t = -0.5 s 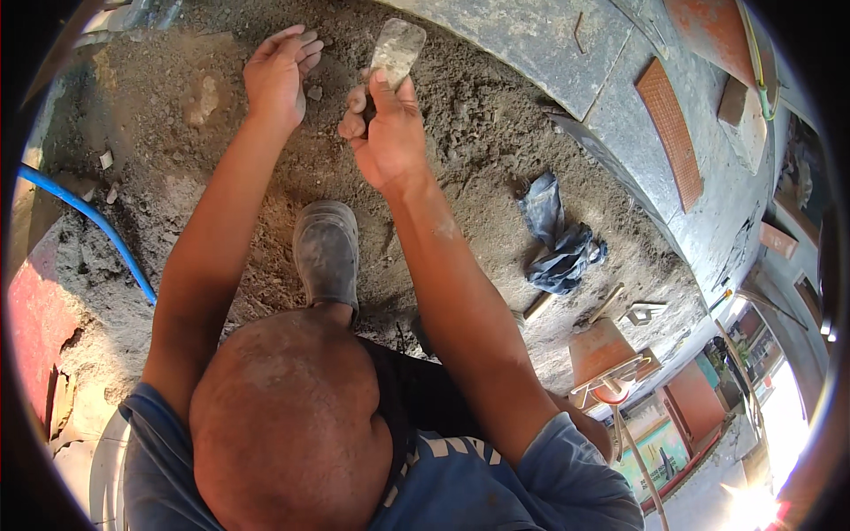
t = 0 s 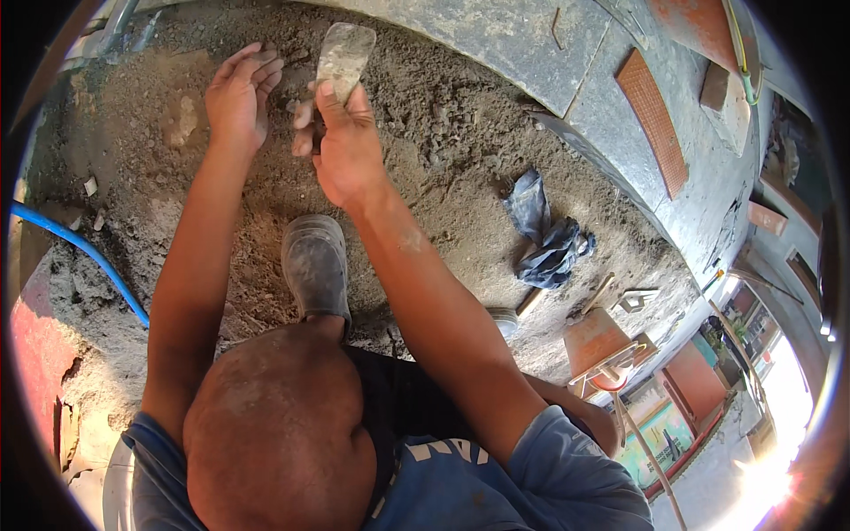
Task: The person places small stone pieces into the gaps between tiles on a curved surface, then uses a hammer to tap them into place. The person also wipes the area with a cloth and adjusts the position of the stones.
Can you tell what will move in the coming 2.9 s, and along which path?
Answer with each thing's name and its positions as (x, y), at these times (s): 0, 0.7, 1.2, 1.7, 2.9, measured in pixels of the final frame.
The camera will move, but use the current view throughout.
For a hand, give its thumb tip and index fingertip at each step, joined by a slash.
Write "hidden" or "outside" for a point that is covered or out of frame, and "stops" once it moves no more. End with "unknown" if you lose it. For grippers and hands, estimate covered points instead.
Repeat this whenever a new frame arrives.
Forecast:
small metal trowel: (341, 64) (508, 131) (513, 128) (491, 128) (502, 131)
left hand: (257, 56)/(260, 46) (301, 57)/(307, 46) (298, 57)/(305, 45) (301, 62)/(307, 49) (303, 67)/(310, 55)
right hand: (337, 82)/(327, 86) (503, 143)/(517, 140) (514, 140)/(506, 139) (493, 134)/(486, 128) (505, 146)/(498, 138)

